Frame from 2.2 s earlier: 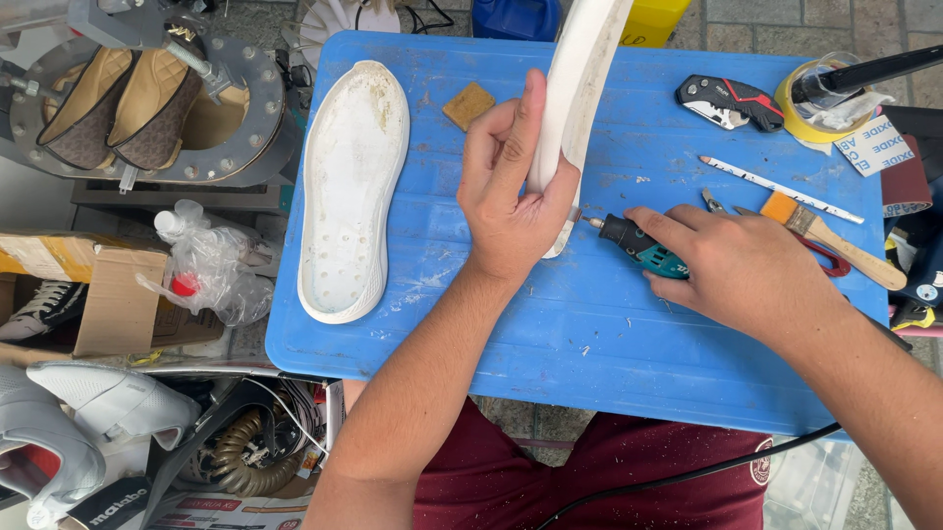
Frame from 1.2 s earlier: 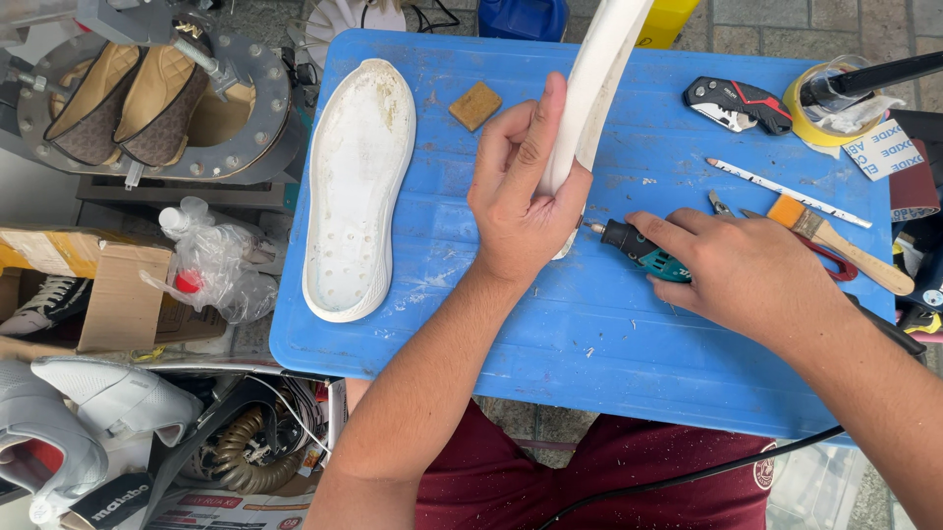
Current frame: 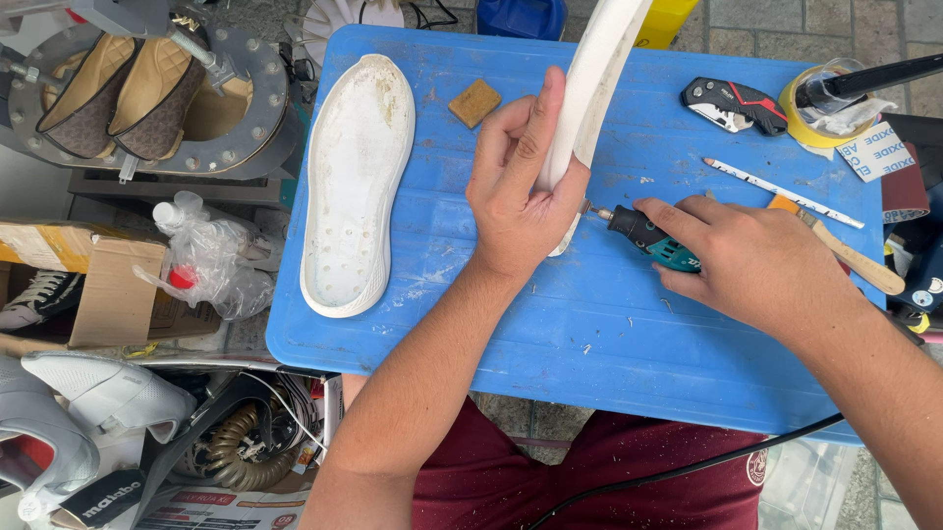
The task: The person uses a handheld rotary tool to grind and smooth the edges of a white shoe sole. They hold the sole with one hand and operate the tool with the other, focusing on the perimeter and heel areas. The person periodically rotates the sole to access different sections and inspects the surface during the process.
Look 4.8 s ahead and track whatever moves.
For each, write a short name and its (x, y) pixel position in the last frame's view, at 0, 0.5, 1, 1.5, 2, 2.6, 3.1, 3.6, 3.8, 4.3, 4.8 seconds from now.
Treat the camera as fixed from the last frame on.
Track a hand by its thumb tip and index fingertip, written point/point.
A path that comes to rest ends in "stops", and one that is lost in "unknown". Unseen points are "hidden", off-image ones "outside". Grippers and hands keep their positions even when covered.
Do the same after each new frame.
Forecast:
white shoe sole: (584, 103) (581, 104) (583, 104) (586, 106) (581, 108) (580, 107) (577, 108) (578, 106) (575, 109) (577, 108) (583, 156)
teal and black rotary tool: (697, 264) (692, 272) (689, 279) (691, 281) (685, 285) (688, 272) (683, 274) (686, 278) (680, 290) (691, 287) (748, 278)
left hand: (574, 152)/(558, 85) (572, 150)/(556, 84) (574, 150)/(558, 83) (573, 153)/(561, 87) (571, 154)/(555, 86) (569, 154)/(552, 87) (569, 152)/(549, 85) (569, 152)/(546, 84) (568, 152)/(544, 85) (563, 148)/(540, 78) (582, 152)/(563, 53)
right hand: (662, 276)/(646, 201) (657, 286)/(638, 213) (656, 295)/(633, 222) (654, 295)/(632, 221) (649, 300)/(626, 224) (653, 284)/(636, 210) (647, 289)/(629, 215) (650, 293)/(633, 216) (641, 302)/(623, 228) (643, 299)/(633, 223) (728, 283)/(692, 216)

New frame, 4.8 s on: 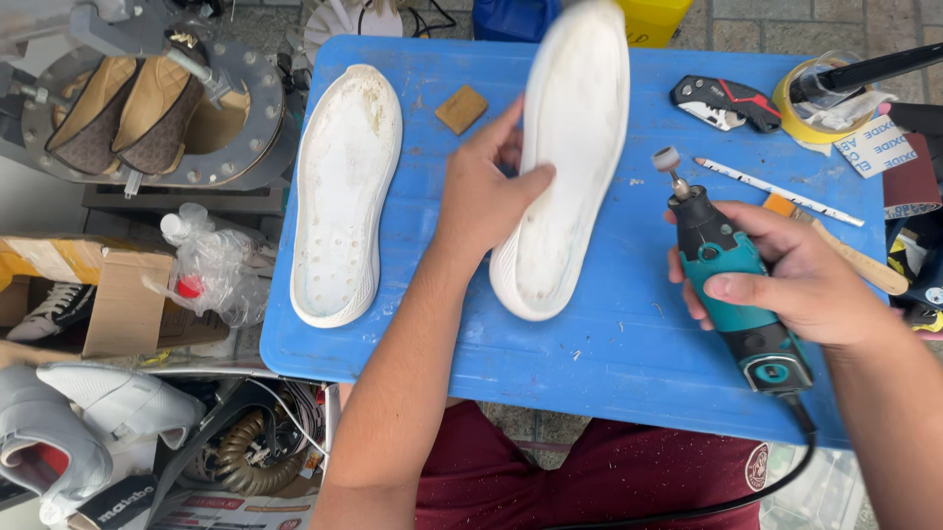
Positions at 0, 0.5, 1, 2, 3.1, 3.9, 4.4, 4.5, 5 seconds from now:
white shoe sole: (564, 165) (553, 202) (557, 199) (569, 227) (572, 229) (531, 155) (636, 96) (624, 98) (636, 96)
teal and black rotary tool: (732, 283) (685, 232) (687, 228) (670, 295) (666, 299) (646, 291) stops
left hand: (560, 162)/(536, 67) (538, 201)/(533, 123) (670, 339)/(654, 288) (533, 254)/(517, 225) (589, 149)/(595, 153) (538, 307)/(535, 275) (573, 275)/(585, 248) (578, 264)/(579, 243) (577, 259)/(582, 224)
right hand: (710, 288)/(676, 220) (700, 189)/(665, 149) (705, 187)/(672, 147) (661, 244)/(621, 236) (648, 255)/(608, 244) (612, 240)/(660, 231) (616, 198)/(635, 121) (604, 179)/(623, 107) (608, 193)/(627, 136)

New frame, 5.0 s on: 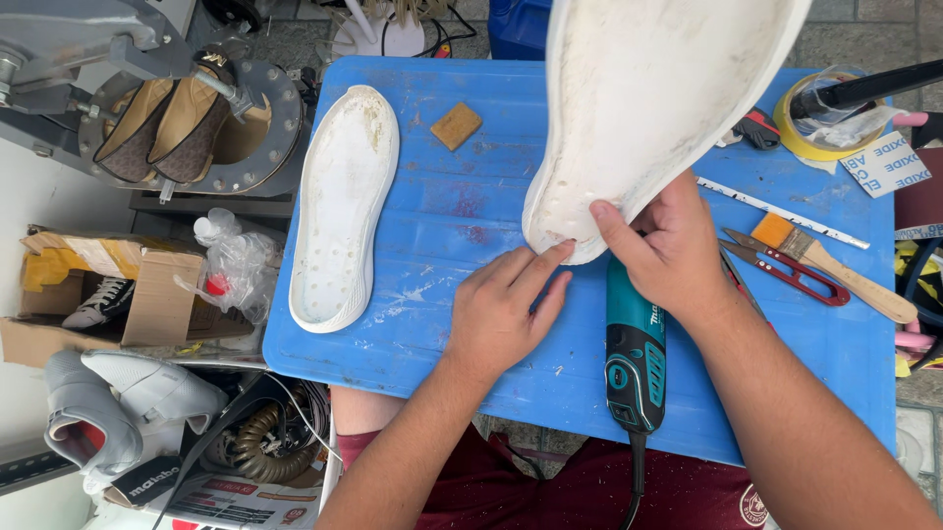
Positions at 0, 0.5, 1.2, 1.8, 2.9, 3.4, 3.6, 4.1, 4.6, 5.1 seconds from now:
white shoe sole: (634, 110) (611, 118) (582, 129) (512, 140) (485, 144) (502, 151) (497, 150) (509, 162) stops
teal and black rotary tool: (637, 315) (637, 315) (637, 315) (637, 315) (637, 315) (637, 315) (637, 315) (644, 317) (673, 209) (666, 223)
left hand: (564, 279)/(567, 243) (552, 282)/(552, 267) (556, 225)/(545, 200) (522, 194)/(513, 136) (491, 218)/(539, 150) (485, 222)/(557, 160) (488, 220)/(545, 159) (498, 195)/(484, 149) (548, 257)/(532, 203) (632, 320)/(606, 268)
right hand: (600, 212)/(622, 152) (593, 218)/(611, 164) (580, 221)/(595, 174) (580, 251)/(577, 196) (591, 240)/(595, 235) (590, 275)/(604, 253) (592, 260)/(602, 246) (606, 300)/(679, 275) (681, 164)/(650, 182) (679, 175)/(637, 186)

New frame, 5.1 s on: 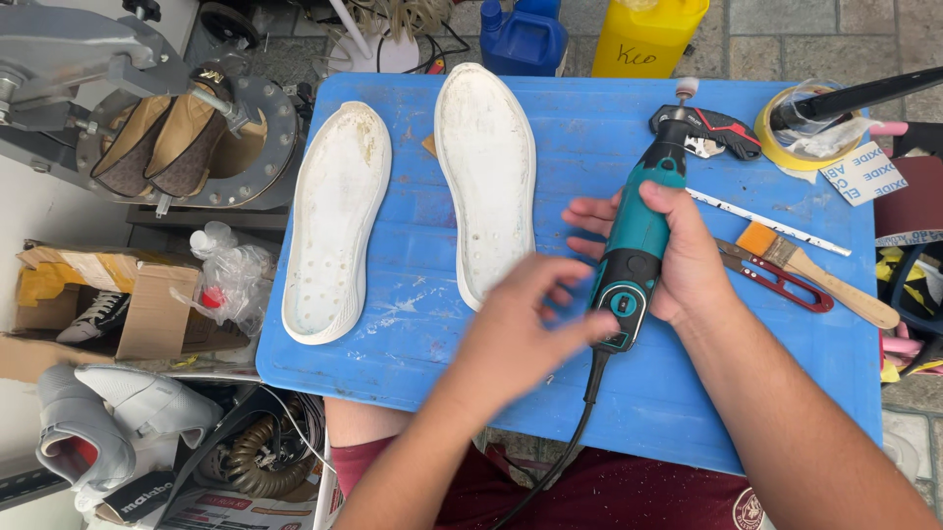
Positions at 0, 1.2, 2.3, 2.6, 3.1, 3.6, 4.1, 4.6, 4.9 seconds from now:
white shoe sole: (489, 184) (520, 119) (488, 140) stops
teal and black rotary tool: (639, 233) (713, 246) (660, 283) (655, 278) (654, 289) (652, 287) (652, 286) (653, 290) (657, 282)
left hand: (608, 328)/(583, 277) (507, 174)/(495, 137) (496, 172)/(457, 156) (496, 174)/(458, 159) (495, 176)/(459, 163) (494, 178)/(459, 167) (496, 183)/(466, 179) (496, 182)/(464, 175) (494, 183)/(461, 168)
right hand: (649, 186)/(612, 197) (667, 226)/(668, 169) (608, 294)/(618, 224) (603, 290)/(611, 219) (605, 300)/(609, 230) (604, 300)/(606, 227) (602, 297)/(607, 226) (603, 301)/(605, 229) (609, 294)/(614, 222)

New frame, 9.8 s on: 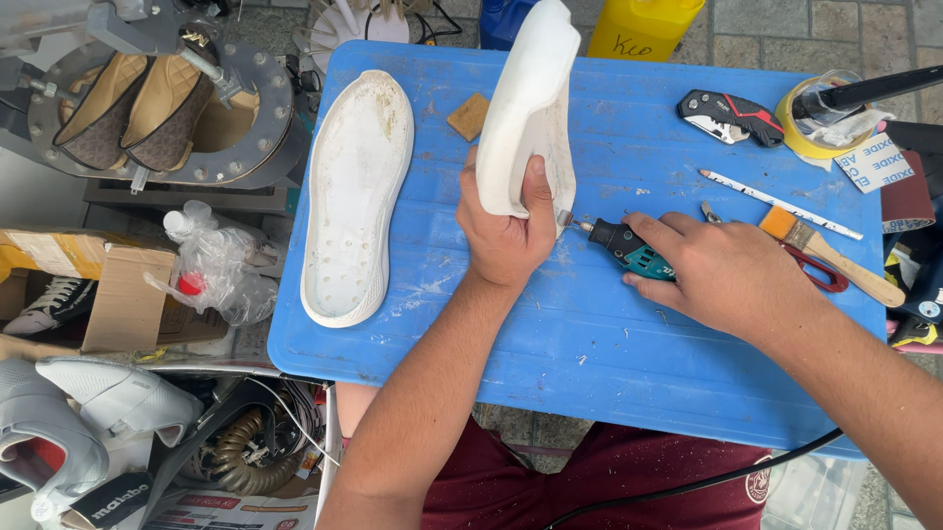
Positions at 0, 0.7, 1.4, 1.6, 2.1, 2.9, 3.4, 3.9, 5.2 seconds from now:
white shoe sole: (528, 121) (519, 123) (526, 121) (524, 123) (521, 123) (522, 124) (517, 125) (516, 133) (500, 135)
teal and black rotary tool: (676, 274) (681, 264) (678, 275) (679, 267) (676, 268) (675, 278) (673, 279) (716, 279) (730, 260)
left hand: (538, 167)/(503, 150) (534, 168)/(498, 153) (536, 168)/(498, 148) (536, 170)/(498, 148) (532, 168)/(497, 151) (535, 170)/(497, 150) (531, 168)/(498, 155) (548, 171)/(519, 134) (540, 159)/(527, 138)
right hand: (630, 285)/(633, 217) (633, 276)/(642, 209) (635, 286)/(635, 217) (634, 280)/(639, 209) (631, 279)/(640, 212) (630, 290)/(632, 221) (630, 293)/(632, 223) (665, 284)/(674, 214) (684, 261)/(676, 214)

